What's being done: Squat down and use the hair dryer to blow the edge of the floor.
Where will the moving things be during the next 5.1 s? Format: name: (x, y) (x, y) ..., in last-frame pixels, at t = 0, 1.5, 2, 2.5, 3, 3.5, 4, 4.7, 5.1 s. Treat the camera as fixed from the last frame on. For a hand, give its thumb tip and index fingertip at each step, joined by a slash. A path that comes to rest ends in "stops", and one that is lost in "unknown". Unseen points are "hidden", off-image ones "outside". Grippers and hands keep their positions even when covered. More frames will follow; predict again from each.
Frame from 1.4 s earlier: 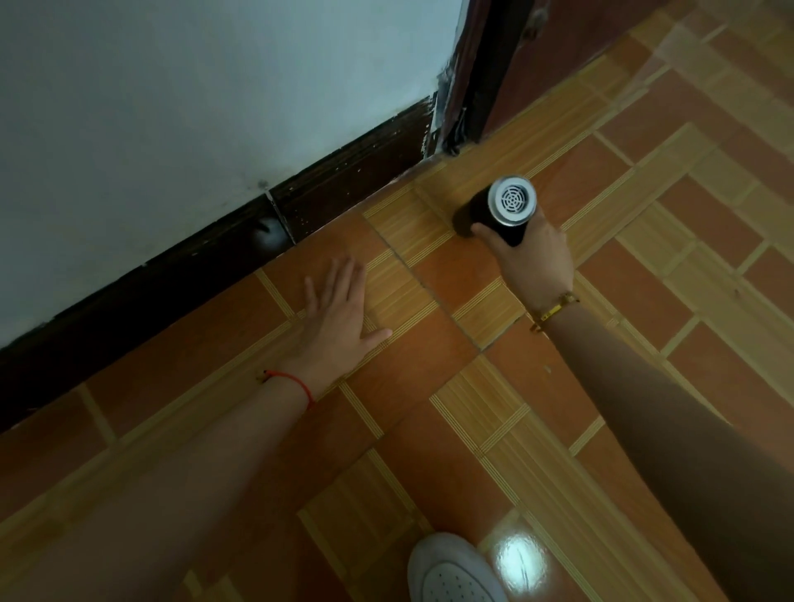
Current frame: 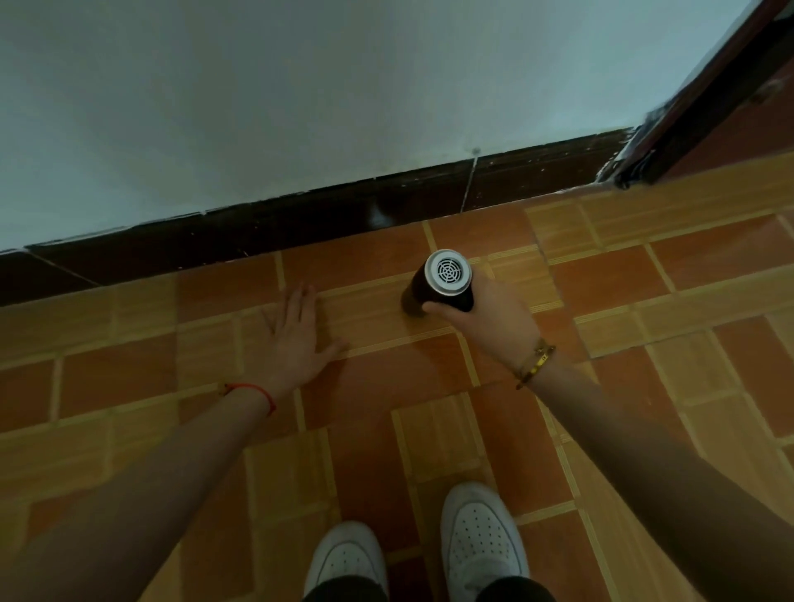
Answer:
black hair dryer: (440, 283) (257, 319) (175, 376) (119, 423) (59, 448) (30, 432) outside (109, 345) (183, 333)
left hand: (346, 335)/(307, 282) (183, 436)/(116, 406) (128, 495)/(44, 477) (123, 499)/(34, 487) (113, 525)/(10, 527) (110, 511)/(12, 510) (103, 497)/(3, 495) (130, 446)/(36, 437) (163, 422)/(76, 400)
right hand: (424, 301)/(452, 269) (241, 346)/(264, 294) (160, 407)/(182, 352) (109, 461)/(124, 402) (44, 489)/(68, 425) (16, 470)/(36, 401) outside (91, 376)/(118, 316) (165, 363)/(189, 306)

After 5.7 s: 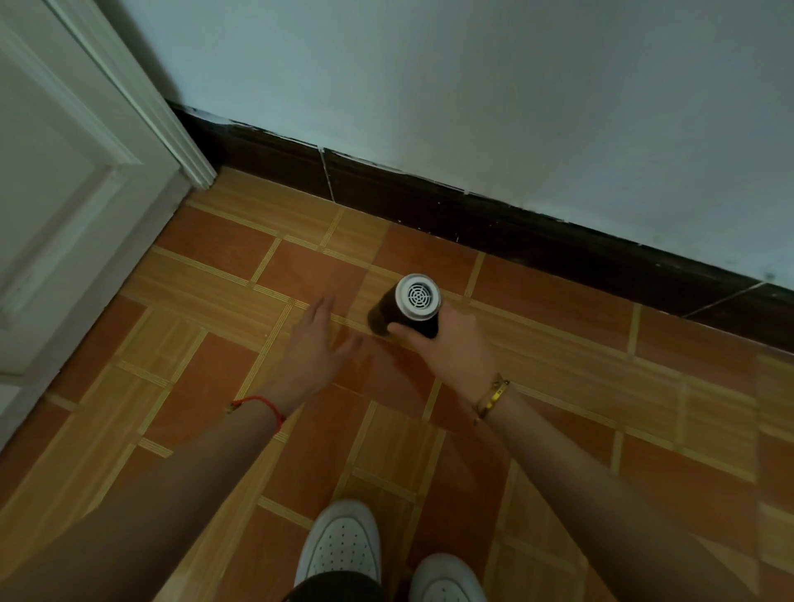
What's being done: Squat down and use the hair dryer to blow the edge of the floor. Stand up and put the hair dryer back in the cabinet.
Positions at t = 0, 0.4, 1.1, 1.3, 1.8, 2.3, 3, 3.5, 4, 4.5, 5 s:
left hand: (361, 330)/(330, 288) (340, 293)/(352, 308) (329, 290)/(340, 298) (329, 288)/(341, 295) (337, 285)/(347, 295) (334, 280)/(340, 292) unknown
right hand: (390, 323)/(414, 303) (410, 293)/(400, 328) (392, 295)/(387, 339) (395, 292)/(385, 336) (403, 292)/(391, 335) (401, 285)/(389, 335) unknown

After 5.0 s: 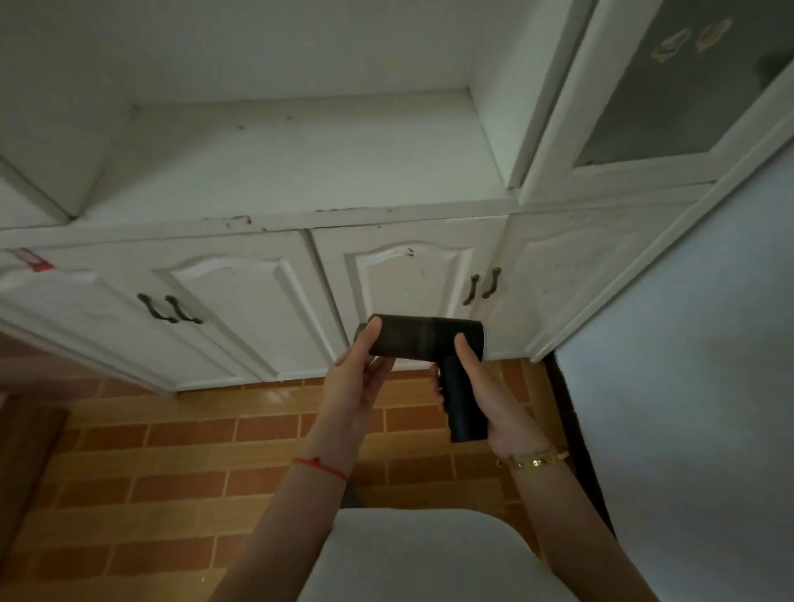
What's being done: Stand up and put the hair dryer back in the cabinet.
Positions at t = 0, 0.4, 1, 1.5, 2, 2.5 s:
black hair dryer: (444, 349) (253, 304) (159, 224) (158, 143) (162, 100) (168, 101)
left hand: (381, 327)/(383, 332) (181, 287)/(204, 291) (90, 209)/(118, 221) (94, 124)/(112, 136) (99, 96)/(121, 97) (106, 106)/(129, 111)
right hand: (448, 340)/(426, 378) (249, 293)/(243, 331) (151, 244)/(171, 249) (162, 159)/(170, 165) (168, 112)/(179, 128) (167, 106)/(192, 119)

